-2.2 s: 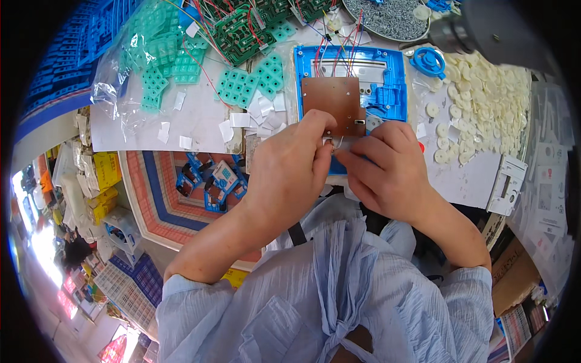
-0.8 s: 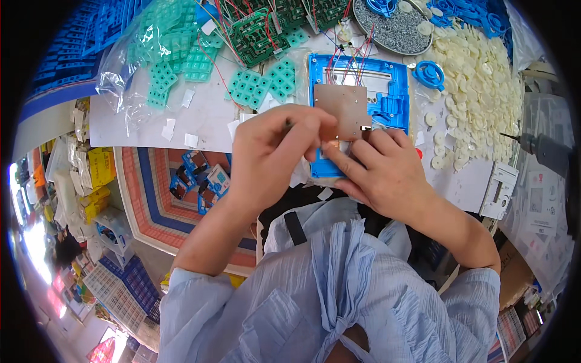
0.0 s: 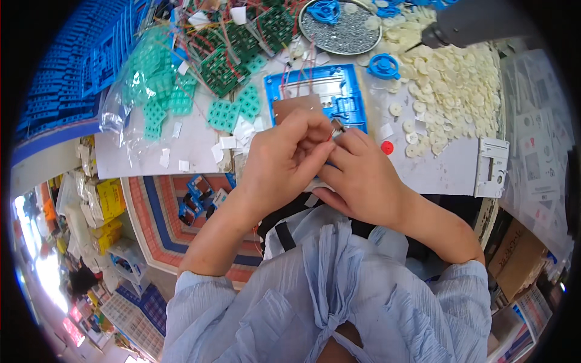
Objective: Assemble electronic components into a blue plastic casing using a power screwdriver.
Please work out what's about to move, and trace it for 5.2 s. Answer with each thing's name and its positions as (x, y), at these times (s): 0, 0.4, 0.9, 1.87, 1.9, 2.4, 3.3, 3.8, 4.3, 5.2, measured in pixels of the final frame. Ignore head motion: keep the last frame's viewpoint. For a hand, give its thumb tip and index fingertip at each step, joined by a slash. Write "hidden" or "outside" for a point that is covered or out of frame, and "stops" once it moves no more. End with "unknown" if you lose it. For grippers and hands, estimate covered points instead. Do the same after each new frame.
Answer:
small metal connector with wires: (337, 132) (354, 153) (350, 172) (357, 171) stops
thin multicolored wires: (306, 74) (306, 74) (306, 74) (306, 74) (306, 74) (306, 74) (306, 74) (306, 74) (306, 74) (285, 80)
left hand: (325, 144)/(324, 129) (337, 161)/(341, 153) (330, 183)/(342, 169) (324, 185)/(353, 176) (324, 185)/(353, 176) (322, 186)/(352, 176) (337, 191)/(361, 174) (322, 191)/(352, 177) (332, 192)/(354, 176) (287, 123)/(291, 115)
right hand: (325, 189)/(328, 174) (360, 171)/(360, 149) (362, 178)/(365, 169) (365, 176)/(359, 165) (368, 175)/(360, 164) (377, 169)/(376, 157) (371, 171)/(374, 164) (374, 166)/(372, 157) (368, 170)/(378, 150) (296, 92)/(310, 84)

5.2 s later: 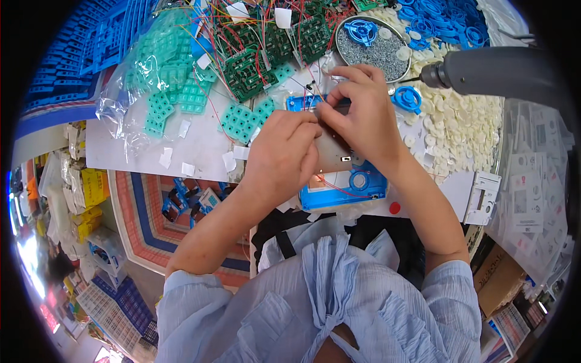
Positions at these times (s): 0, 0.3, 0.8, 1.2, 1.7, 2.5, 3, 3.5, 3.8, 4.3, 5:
thin multicolored wires: (320, 98) (318, 98) (328, 129) (322, 130) (326, 131) (342, 104) (327, 108) (350, 107) (333, 122) (342, 107) (360, 111)
left hand: (309, 140)/(317, 133) (307, 137)/(314, 131) (311, 147)/(334, 125) (303, 142)/(324, 120) (325, 143)/(320, 123) (301, 145)/(275, 100) (309, 124)/(310, 115) (324, 131)/(334, 113) (325, 148)/(325, 140) (320, 101)/(317, 96) (338, 118)/(339, 113)
right hand: (322, 109)/(336, 103) (320, 106)/(332, 102) (337, 157)/(334, 151) (349, 128)/(343, 117) (344, 133)/(336, 122) (338, 108)/(343, 106) (333, 122)/(337, 112) (351, 115)/(355, 110) (343, 111)/(332, 98) (370, 118)/(369, 113) (382, 126)/(381, 116)

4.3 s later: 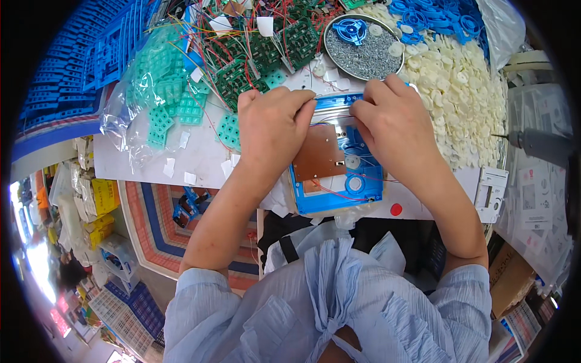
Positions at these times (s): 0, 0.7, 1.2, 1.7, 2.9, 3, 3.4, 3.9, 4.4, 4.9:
thin multicolored wires: (331, 111) (351, 114) (351, 115) hidden hidden hidden hidden hidden hidden hidden
left hand: (313, 105)/(310, 100) (332, 121)/(333, 116) (334, 126)/(335, 121) (335, 124)/(335, 118) (331, 127)/(332, 124) (333, 129)/(332, 127) (333, 133)/(337, 126) (343, 128)/(344, 117) (340, 127)/(337, 119) (340, 138)/(348, 122)
right hand: (364, 119)/(363, 114) (378, 126)/(376, 116) (369, 125)/(371, 120) (364, 150)/(366, 141) (359, 149)/(353, 136) (361, 154)/(353, 135) (361, 155)/(352, 137) (360, 158)/(355, 136) (363, 157)/(356, 141) (360, 162)/(356, 140)

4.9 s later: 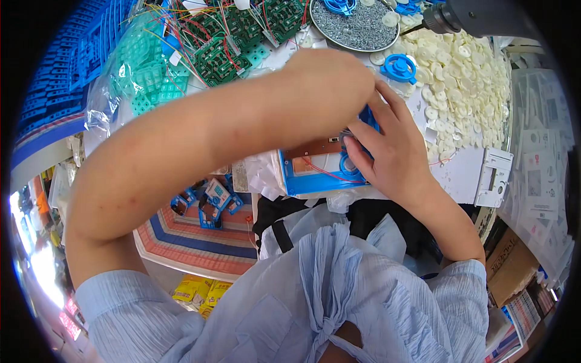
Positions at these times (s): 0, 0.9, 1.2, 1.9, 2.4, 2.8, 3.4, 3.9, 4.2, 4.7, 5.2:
long black plastic part: hidden hidden hidden hidden hidden hidden hidden hidden outside (365, 74) (349, 118)
small black switch with red wires: (288, 65) (288, 65) (288, 65) (288, 65) (309, 86) (311, 96) (315, 104) (323, 120) (322, 119) (291, 102) (309, 106)
left hand: (332, 114)/(340, 97) (322, 92)/(323, 85) (324, 93)/(328, 83) (279, 74)/(272, 71) (300, 94)/(296, 87) (302, 105)/(298, 99) (306, 111)/(305, 105) (309, 125)/(312, 121) (310, 124)/(312, 120) (285, 112)/(283, 104) (297, 116)/(297, 109)
right hand: (355, 139)/(349, 116) (356, 135)/(341, 107) (357, 137)/(342, 110) (356, 129)/(345, 108) (337, 108)/(324, 75) (354, 108)/(327, 79) (380, 81)/(366, 21) outside outside (402, 50)/(366, 40) (360, 141)/(361, 98)

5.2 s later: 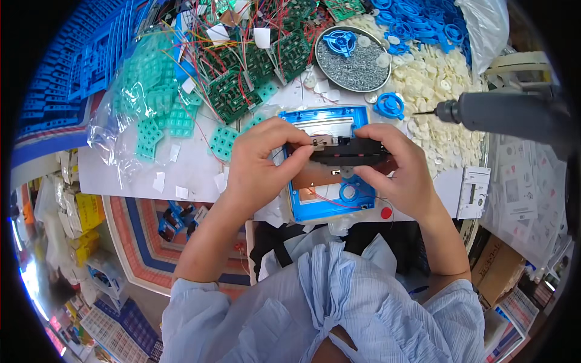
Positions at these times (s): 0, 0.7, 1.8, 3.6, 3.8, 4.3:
long black plastic part: (349, 152) (333, 158) (331, 167) (328, 165) (326, 167) (323, 173)
right hand: (358, 173)/(359, 135) (347, 175)/(345, 138) (345, 180)/(328, 150) (343, 179)/(327, 139) (344, 182)/(327, 141) (347, 184)/(326, 150)

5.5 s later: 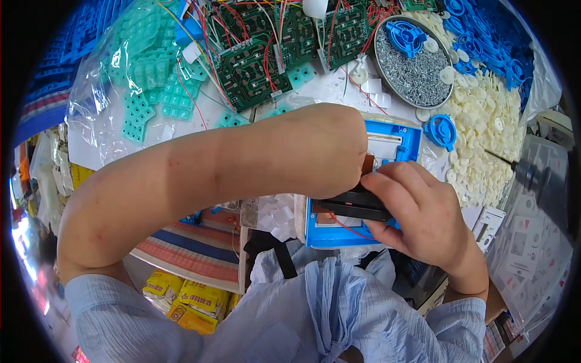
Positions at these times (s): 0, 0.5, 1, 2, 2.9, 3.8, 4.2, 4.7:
long black plastic part: (354, 202) (365, 205) (360, 199) (375, 213) (362, 197) (358, 198) (359, 198) (362, 151)
gray power screwdriver: (549, 191) (549, 191) (549, 191) (524, 272) (505, 285) (487, 303) (481, 304) (569, 184)
left hand: (343, 174)/(332, 177) (348, 173)/(339, 170) (417, 69)/(414, 67) (356, 200)/(370, 196) (337, 212)/(342, 178) (339, 215)/(346, 183) (339, 212)/(344, 185) (348, 167)/(332, 132)
right hand: (375, 220)/(366, 177) (371, 222)/(379, 180) (370, 224)/(382, 182) unknown

